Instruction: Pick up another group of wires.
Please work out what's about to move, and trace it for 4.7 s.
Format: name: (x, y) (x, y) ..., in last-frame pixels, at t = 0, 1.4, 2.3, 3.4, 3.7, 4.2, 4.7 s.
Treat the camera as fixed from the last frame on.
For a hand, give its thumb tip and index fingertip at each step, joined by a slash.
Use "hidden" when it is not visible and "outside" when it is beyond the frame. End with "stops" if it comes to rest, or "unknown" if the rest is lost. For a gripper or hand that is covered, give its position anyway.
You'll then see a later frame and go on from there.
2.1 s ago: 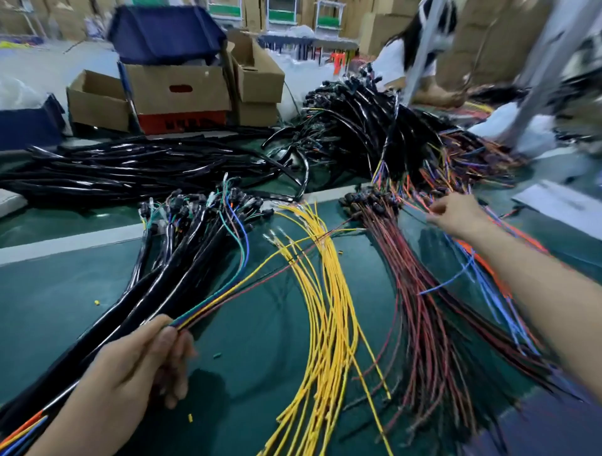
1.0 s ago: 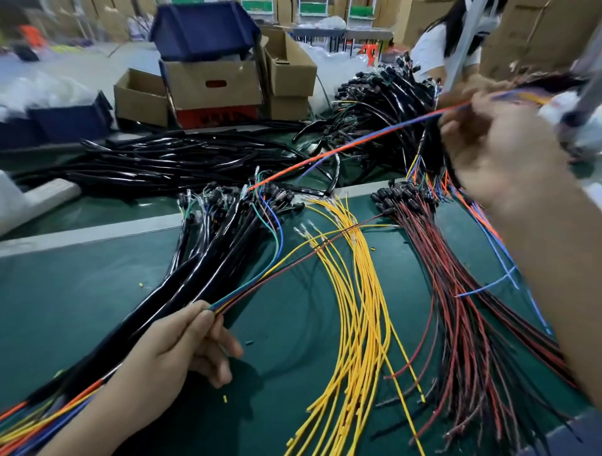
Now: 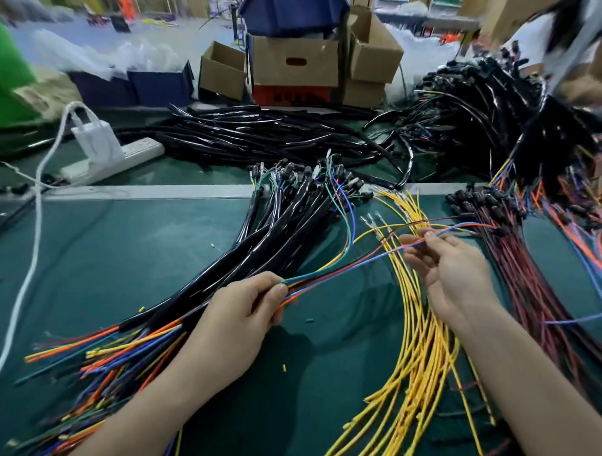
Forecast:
bundle of green, blue, yellow and red wires: (310, 275) (334, 248) (328, 267) (341, 280) (340, 288) (340, 275) (338, 270)
orange and blue wire pair: (376, 257) (391, 291) (403, 290) (418, 293) (414, 295) (421, 303) (427, 303)
left hand: (285, 285)/(287, 311) (277, 271)/(281, 270) (292, 288)/(290, 271) (295, 292)/(297, 272) (291, 290)/(289, 291) (291, 290)/(293, 277) (293, 288)/(293, 288)
right hand: (427, 231)/(419, 231) (311, 255)/(310, 257) (295, 275)/(297, 284) (300, 286)/(295, 300) (292, 297)/(279, 283) (295, 289)/(292, 282) (297, 294)/(302, 292)

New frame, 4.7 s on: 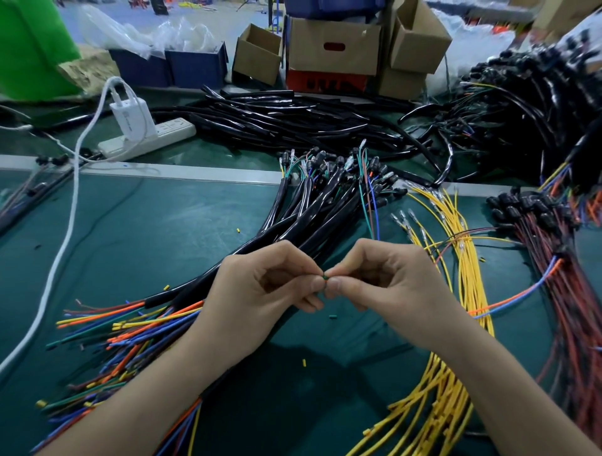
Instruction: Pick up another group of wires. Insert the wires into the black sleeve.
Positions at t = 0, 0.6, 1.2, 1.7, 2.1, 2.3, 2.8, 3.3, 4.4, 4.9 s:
bundle of green, blue, yellow and red wires: (372, 268) (371, 268) (370, 270) (370, 276) (370, 274) (374, 266) (374, 250) (378, 252) stops
orange and blue wire pair: (472, 314) (489, 308) (486, 309) (489, 309) (490, 308) (498, 313) (467, 314) (469, 313) (471, 324) (471, 323)
black plastic sleeve: hidden hidden hidden hidden hidden hidden hidden (276, 126) (251, 232) (266, 186)
left hand: (322, 282)/(321, 281) (314, 269)/(336, 271) (315, 277)/(331, 280) (322, 289)/(322, 291) (321, 285)/(332, 291) (291, 224)/(283, 246) (230, 154)/(253, 144) (241, 126)/(247, 130) (274, 234)/(291, 213) (236, 191)/(249, 175)
right hand: (325, 288)/(331, 287) (346, 289)/(352, 283) (345, 294)/(349, 286) (338, 299)/(350, 296) (339, 299)/(350, 297) (343, 282)/(348, 281) (322, 289)/(335, 289) stops

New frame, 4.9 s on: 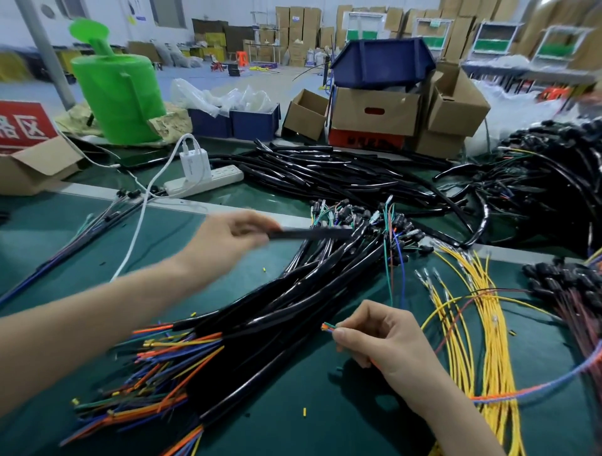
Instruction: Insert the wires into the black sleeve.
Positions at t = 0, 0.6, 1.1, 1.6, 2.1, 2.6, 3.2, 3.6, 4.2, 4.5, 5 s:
bundle of green, blue, yellow and red wires: (390, 312) (387, 306) (391, 307) (393, 314) (387, 326) (389, 332) (391, 336) (394, 337) (402, 333) (409, 334) (385, 323)
orange and blue wire pair: (480, 400) (473, 382) (473, 386) (493, 402) (495, 405) (496, 409) (510, 414) (515, 420) (491, 424) (480, 412) (459, 376)
long black plastic sleeve: hidden (320, 183) (297, 153) (276, 282) (217, 318) (193, 332) (236, 345) (239, 349) (238, 351) (206, 331) (217, 319)
left hand: (265, 235)/(278, 223) (294, 188)/(304, 176) (304, 109)/(306, 110) (323, 273)/(337, 269) (325, 319)/(336, 338) (337, 332)/(340, 330) (345, 341)/(338, 328) (344, 347)/(339, 333) (364, 344)/(351, 349) (347, 333)/(371, 337) (321, 321)/(312, 339)
right hand: (331, 336)/(345, 341) (328, 334)/(344, 337) (330, 331)/(346, 333) (344, 332)/(348, 331) (346, 332)/(341, 318) (354, 335)/(340, 326) (355, 335)/(352, 339) (344, 342)/(358, 350) (370, 336)/(352, 311) (339, 354)/(339, 281) (323, 333)/(324, 339)

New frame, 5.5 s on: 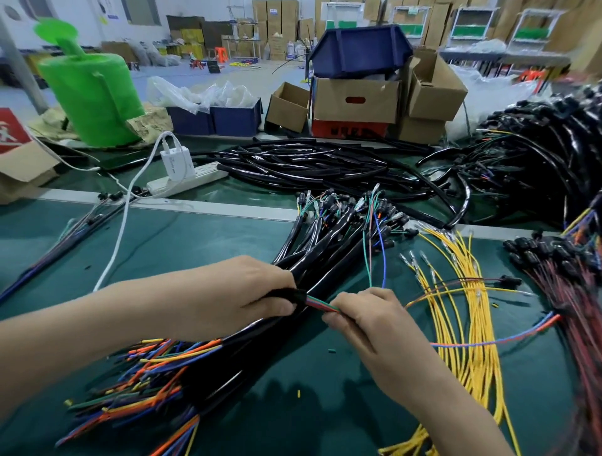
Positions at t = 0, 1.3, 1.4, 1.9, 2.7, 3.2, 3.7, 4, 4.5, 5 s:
bundle of green, blue, yellow and red wires: (362, 308) (391, 328) (392, 341) (422, 363) (374, 357) (364, 362) (378, 361) (383, 360) (386, 366) (406, 357)
orange and blue wire pair: (442, 345) (391, 338) (392, 351) (433, 367) (374, 360) (364, 364) (378, 364) (383, 362) (386, 367) (406, 358)
long black plastic sleeve: (207, 306) (180, 328) (181, 339) (139, 361) (181, 352) (201, 354) (202, 354) (210, 350) (239, 351) (246, 336)
left hand: (299, 303)/(291, 308) (284, 320)/(264, 322) (287, 329)/(268, 332) (301, 353)/(277, 361) (309, 346)/(289, 377) (330, 349)/(314, 378) (322, 346)/(311, 373) (331, 342)/(320, 376) (336, 358)/(341, 346) (227, 323)/(209, 349)
right hand: (324, 310)/(341, 326) (478, 355)/(487, 329) (409, 371)/(430, 342) (308, 353)/(343, 372) (379, 358)/(394, 366) (361, 357)/(386, 372) (387, 358)/(392, 381) (398, 365)/(386, 378) (403, 378)/(390, 385) (427, 369)/(410, 369)

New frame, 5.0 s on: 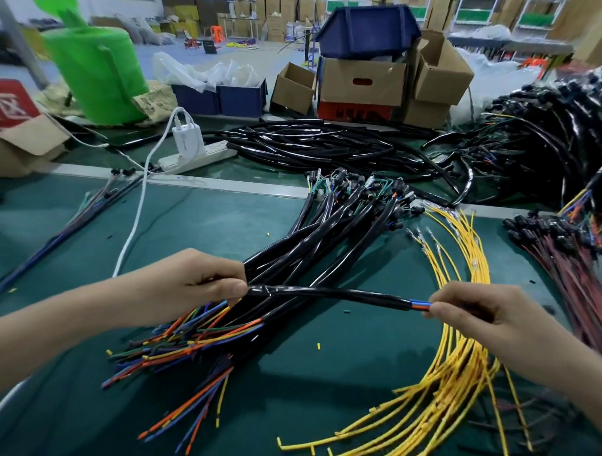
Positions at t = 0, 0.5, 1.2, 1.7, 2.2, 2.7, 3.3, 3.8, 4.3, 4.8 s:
bundle of green, blue, yellow and red wires: (420, 306) (417, 322) (411, 333) (413, 319) (411, 324) (414, 310) (401, 302) (398, 297) (402, 280) (416, 305)
orange and blue wire pair: (420, 307) (429, 321) (428, 332) (431, 320) (410, 325) (414, 311) (403, 303) (400, 298) (404, 281) (419, 303)
long black plastic sleeve: (273, 291) (268, 295) (234, 302) (253, 286) (273, 305) (267, 307) (269, 300) (262, 296) (274, 277) (280, 277)
left hand: (256, 279)/(239, 303) (271, 285)/(276, 297) (194, 290)/(176, 311) (194, 272)/(204, 279) (300, 293)/(323, 284) (384, 316)/(375, 301) (376, 306)/(369, 305) (362, 296)/(357, 304) (374, 287)/(352, 288) (392, 306)/(365, 297)
right hand: (439, 315)/(422, 318) (276, 303)/(274, 296) (271, 310)/(279, 317) (295, 305)/(295, 301) (362, 335)/(374, 287) (420, 315)/(426, 311) (391, 311)/(389, 298) (393, 308)/(442, 310) (425, 285)/(447, 310) (371, 342)/(397, 318)

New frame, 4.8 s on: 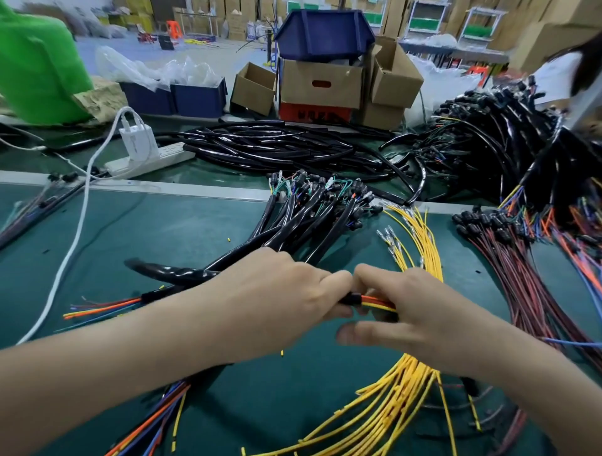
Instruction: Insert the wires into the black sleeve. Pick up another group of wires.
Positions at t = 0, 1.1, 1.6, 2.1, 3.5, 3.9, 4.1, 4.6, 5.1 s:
bundle of green, blue, yellow and red wires: (374, 302) (383, 286) (389, 334) (282, 264) (256, 266) hidden hidden hidden hidden
long black plastic sleeve: (240, 284) (332, 300) (347, 361) (266, 267) (248, 270) stops
bundle of green, blue and brown wires: (24, 212) (24, 212) (24, 212) (24, 212) outside (250, 299) (217, 322) (344, 237) (357, 264)
right hand: (330, 344)/(356, 317) (447, 247)/(482, 248) (496, 219)/(471, 250) (335, 159)/(347, 170) (252, 260)/(264, 238) (310, 233)/(279, 243) (313, 218)/(297, 239) (389, 140)/(388, 166) (426, 365)/(445, 383)

